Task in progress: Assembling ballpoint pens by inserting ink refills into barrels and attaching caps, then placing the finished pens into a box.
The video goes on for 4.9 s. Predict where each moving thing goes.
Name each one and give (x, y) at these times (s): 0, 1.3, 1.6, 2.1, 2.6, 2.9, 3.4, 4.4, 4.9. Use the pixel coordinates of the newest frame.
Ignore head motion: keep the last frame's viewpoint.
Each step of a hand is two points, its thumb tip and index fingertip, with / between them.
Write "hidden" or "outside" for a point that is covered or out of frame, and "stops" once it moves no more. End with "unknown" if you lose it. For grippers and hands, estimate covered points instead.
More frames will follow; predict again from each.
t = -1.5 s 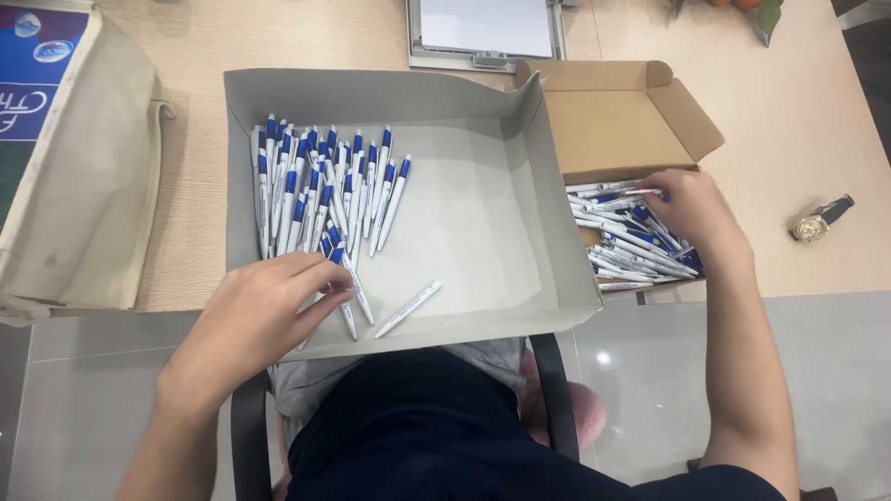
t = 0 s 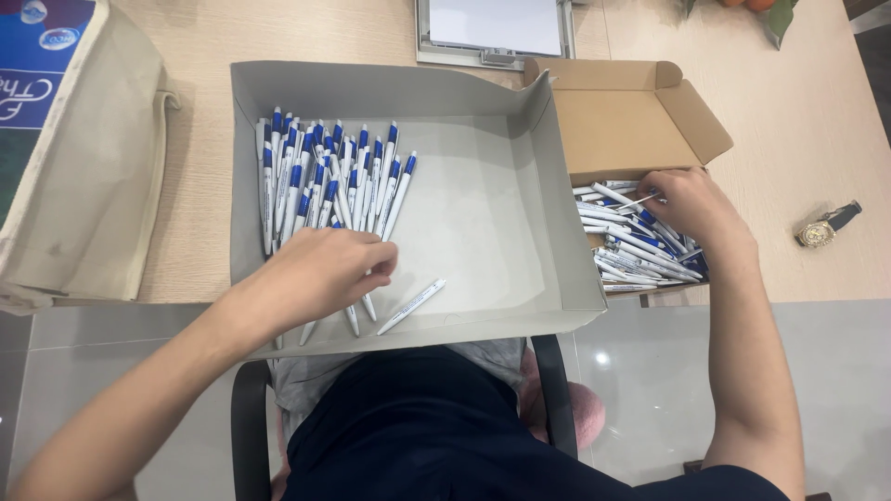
white pen barrel: (412, 306) (444, 277) (416, 266) (403, 271) (416, 274) (438, 279) (459, 274) (421, 243) (433, 238)
blue pen cap with white clip: hidden (677, 198) (679, 189) (673, 186) (659, 166) (568, 213) (478, 247) (516, 223) (535, 220)
thin white ink refill: (639, 200) (658, 191) (665, 184) (654, 185) (658, 169) (591, 220) (505, 242) (468, 227) (472, 223)
left hand: (385, 279)/(374, 281) (442, 281)/(427, 287) (415, 278)/(396, 282) (399, 284)/(379, 288) (413, 283)/(398, 283) (425, 288)/(413, 290) (450, 290)/(436, 288) (424, 244)/(419, 238) (438, 238)/(439, 233)
right hand: (652, 201)/(643, 197) (659, 197)/(657, 197) (674, 196)/(667, 187) (666, 189)/(662, 182) (660, 168)/(651, 172) (580, 227)/(563, 208) (494, 251)/(483, 241) (517, 217)/(509, 218) (537, 206)/(516, 206)

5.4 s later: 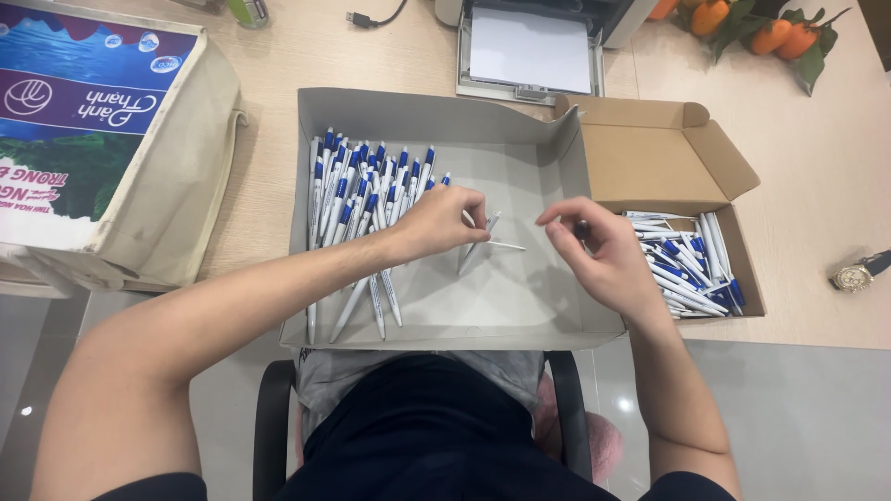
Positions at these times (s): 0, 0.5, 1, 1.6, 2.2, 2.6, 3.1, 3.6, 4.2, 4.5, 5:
white pen barrel: (477, 245) (504, 252) (500, 283) (477, 307) (477, 299) (476, 306) (473, 298) (480, 286) (478, 302) (484, 284) (476, 282)
blue pen cap with white clip: (581, 231) (578, 257) (535, 304) (506, 330) (510, 322) (536, 297) (523, 262) (503, 271) (502, 270) (486, 263) (438, 253)
left hand: (485, 237)/(484, 232) (504, 254)/(504, 248) (496, 296)/(489, 287) (472, 295)/(474, 283) (479, 307)/(481, 278) (469, 297)/(466, 277) (477, 293)/(472, 254) (484, 288)/(481, 245) (489, 288)/(493, 240) (484, 282)/(484, 224) (461, 274)/(442, 242)
right hand: (552, 229)/(539, 221) (548, 262)/(538, 227) (495, 295)/(503, 253) (475, 319)/(469, 302) (476, 311)/(472, 295) (516, 306)/(520, 269) (515, 269)/(526, 249) (514, 266)/(499, 256) (494, 278)/(504, 246) (473, 292)/(483, 228) (491, 304)/(498, 225)

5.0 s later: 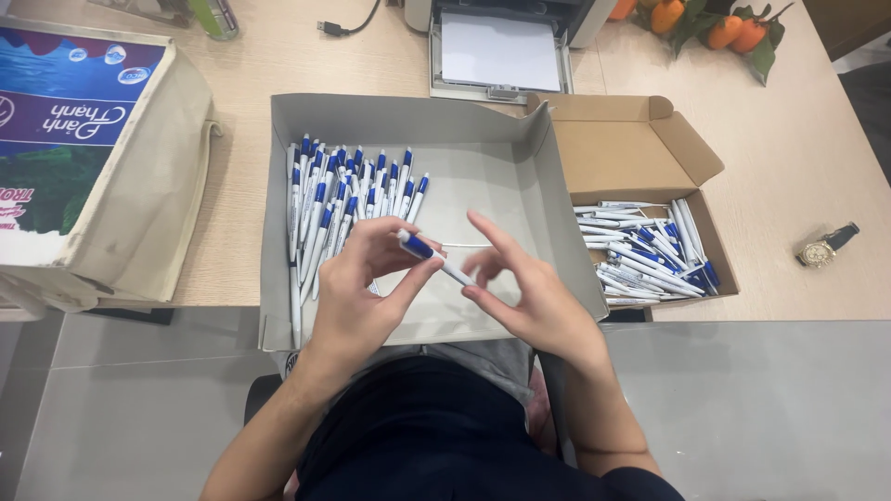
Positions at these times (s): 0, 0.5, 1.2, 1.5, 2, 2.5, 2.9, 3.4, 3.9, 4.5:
white pen barrel: (454, 271) (472, 278) (473, 277) (473, 278) (476, 269) (475, 269) (477, 269) (477, 268) (476, 274) (478, 263)
blue pen cap with white clip: (415, 245) (407, 286) (423, 290) (420, 288) (413, 281) (413, 278) (415, 274) (410, 275) (410, 273) (420, 274)
left hand: (438, 264)/(417, 232) (429, 292)/(430, 262) (434, 300)/(448, 276) (435, 299)/(447, 276) (427, 281)/(424, 287) (424, 281)/(431, 279) (420, 276)/(446, 252) (420, 288)/(436, 247) (420, 285)/(436, 253) (417, 269)/(427, 255)
right hand: (471, 294)/(472, 215) (506, 280)/(489, 265) (508, 260)/(491, 276) (508, 260)/(506, 296) (499, 273)/(494, 239) (499, 267)/(487, 259) (504, 266)/(489, 271) (508, 261)/(497, 281) (513, 261)/(512, 306) (508, 261)/(494, 256)

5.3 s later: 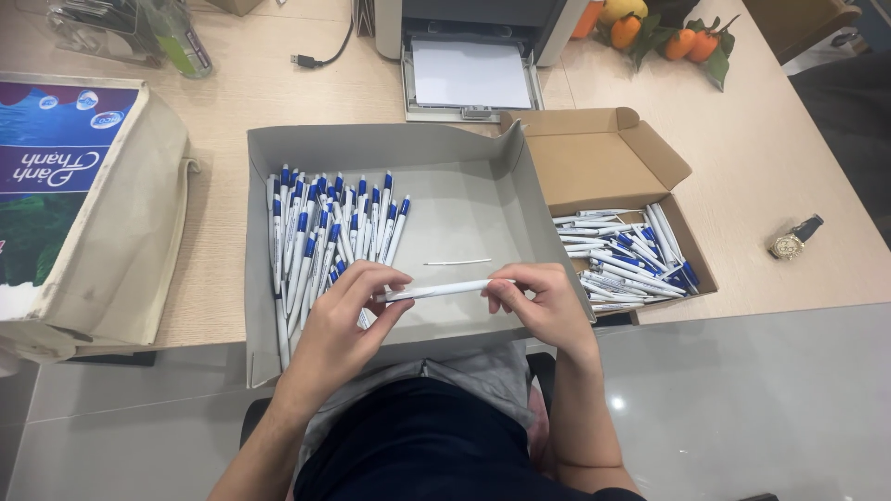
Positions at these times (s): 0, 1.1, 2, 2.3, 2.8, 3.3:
white pen barrel: (457, 288) (467, 288) (449, 297) (453, 295) (341, 245) hidden
blue pen cap with white clip: (391, 296) (396, 297) (381, 304) (386, 295) (322, 184) (294, 162)
left hand: (406, 305)/(410, 280) (399, 302)/(416, 287) (381, 310)/(397, 300) (384, 308)/(397, 288) (341, 203)/(329, 167) (298, 160)/(302, 155)
right hand: (488, 278)/(479, 294) (493, 282)/(480, 280) (474, 298)/(454, 288) (477, 300)/(459, 293) (502, 292)/(489, 267) (501, 293)/(487, 272)

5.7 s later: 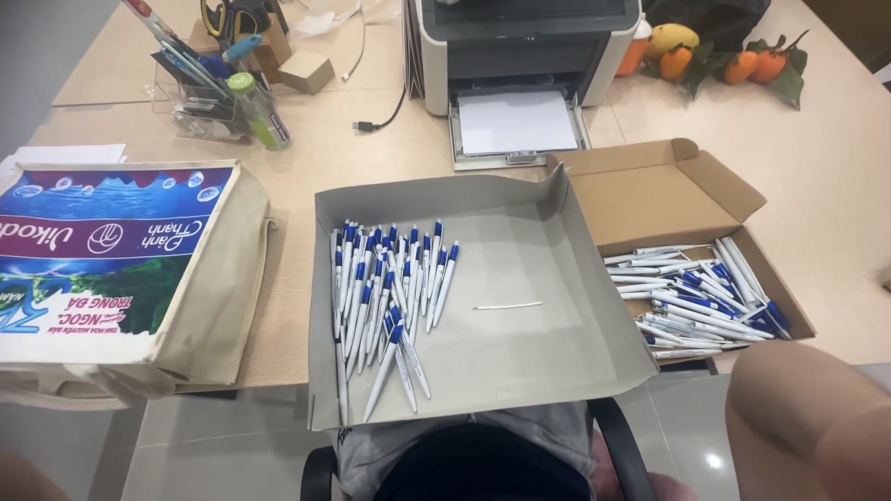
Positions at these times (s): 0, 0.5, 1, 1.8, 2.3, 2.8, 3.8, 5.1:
thin white ink refill: (508, 306) (508, 306) (508, 306) (508, 306) (508, 306) (508, 306) (501, 314) (483, 309)
left hand: (198, 97)/(171, 66) (220, 175)/(191, 145) (267, 280)/(242, 256) (260, 286)/(230, 251) unknown

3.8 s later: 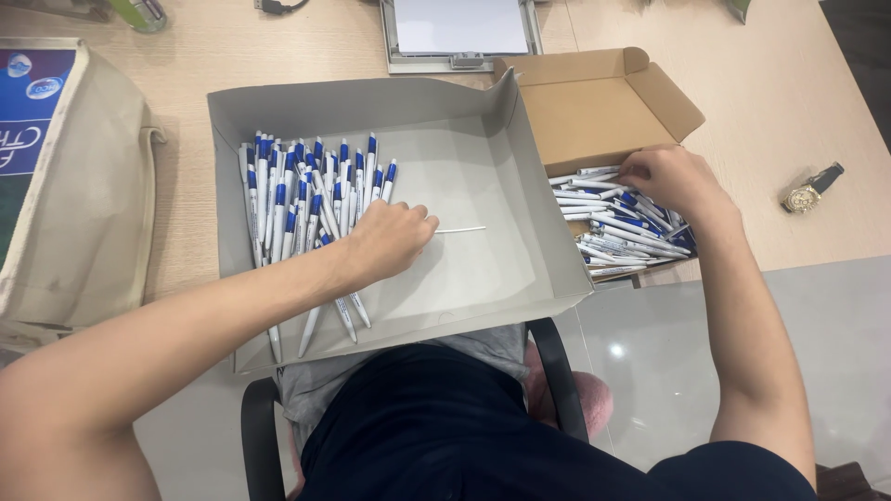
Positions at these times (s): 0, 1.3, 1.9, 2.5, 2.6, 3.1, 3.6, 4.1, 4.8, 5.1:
thin white ink refill: (454, 230) (435, 224) (429, 265) (435, 306) (433, 313) (404, 291) (408, 297) (406, 302) (358, 307) (340, 305)
small metal spring: hidden hidden hidden hidden hidden (453, 274) (447, 285) (442, 291) (391, 296) (371, 292)
left hand: (408, 227)/(408, 239) (385, 219)/(382, 228) (393, 258)/(391, 257) (413, 304)/(403, 297) (419, 314)/(408, 307) (430, 291)/(432, 266) (441, 288)/(441, 285) (442, 297)/(443, 286) (362, 306)/(373, 304) (351, 306)/(350, 301)
right hand: (624, 178)/(625, 183) (669, 148)/(678, 169) (554, 223)/(558, 221) (473, 300)/(457, 300) (469, 306)/(453, 308) (473, 270)/(463, 271) (463, 278)/(455, 276) (453, 291)/(446, 284) (613, 183)/(611, 174) (599, 218)/(598, 212)

